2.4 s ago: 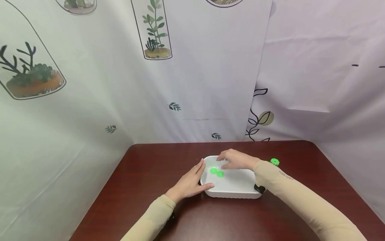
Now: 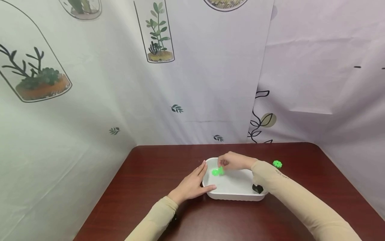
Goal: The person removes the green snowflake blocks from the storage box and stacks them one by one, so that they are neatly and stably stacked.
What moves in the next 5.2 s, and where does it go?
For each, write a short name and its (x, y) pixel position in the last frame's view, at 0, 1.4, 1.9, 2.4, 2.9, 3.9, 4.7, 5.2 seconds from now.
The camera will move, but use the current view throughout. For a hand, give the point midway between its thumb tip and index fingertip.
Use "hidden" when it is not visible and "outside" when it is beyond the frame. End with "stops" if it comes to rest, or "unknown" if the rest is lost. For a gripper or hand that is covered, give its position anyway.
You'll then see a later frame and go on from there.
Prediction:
green snowflake block: (221, 171) (262, 138) (277, 142) (278, 154) (277, 161) stops
right hand: (219, 171) (263, 137) (278, 141) (280, 153) (279, 159) stops

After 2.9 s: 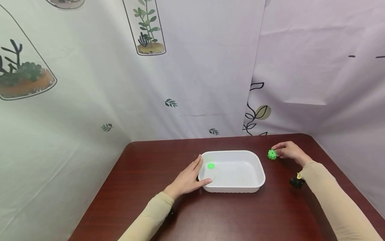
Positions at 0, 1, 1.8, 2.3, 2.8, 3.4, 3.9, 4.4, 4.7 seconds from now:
right hand: (274, 152) (275, 154) (274, 155) (274, 155) (274, 146) (251, 136) (226, 135) (216, 148) (211, 158)

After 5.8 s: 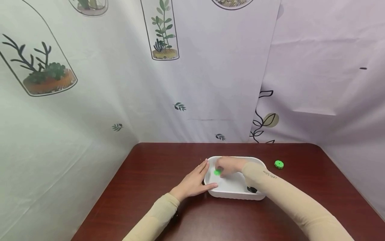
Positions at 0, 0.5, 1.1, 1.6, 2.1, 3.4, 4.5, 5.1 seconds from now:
green snowflake block: (217, 173) (219, 176) (219, 173) (221, 172) (221, 166) (215, 139) (283, 126) (285, 136)
right hand: (217, 176) (217, 178) (218, 176) (220, 173) (218, 166) (214, 138) (285, 125) (288, 134)

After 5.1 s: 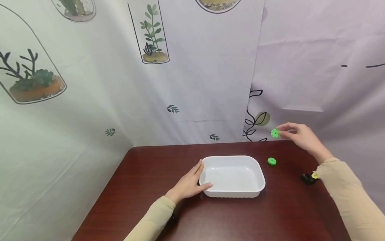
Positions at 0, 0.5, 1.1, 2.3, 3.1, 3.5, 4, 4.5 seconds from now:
green snowflake block: (275, 133) (277, 144) (274, 154) (272, 159) stops
right hand: (278, 132) (280, 143) (276, 153) (274, 158) (273, 158) (269, 163) stops

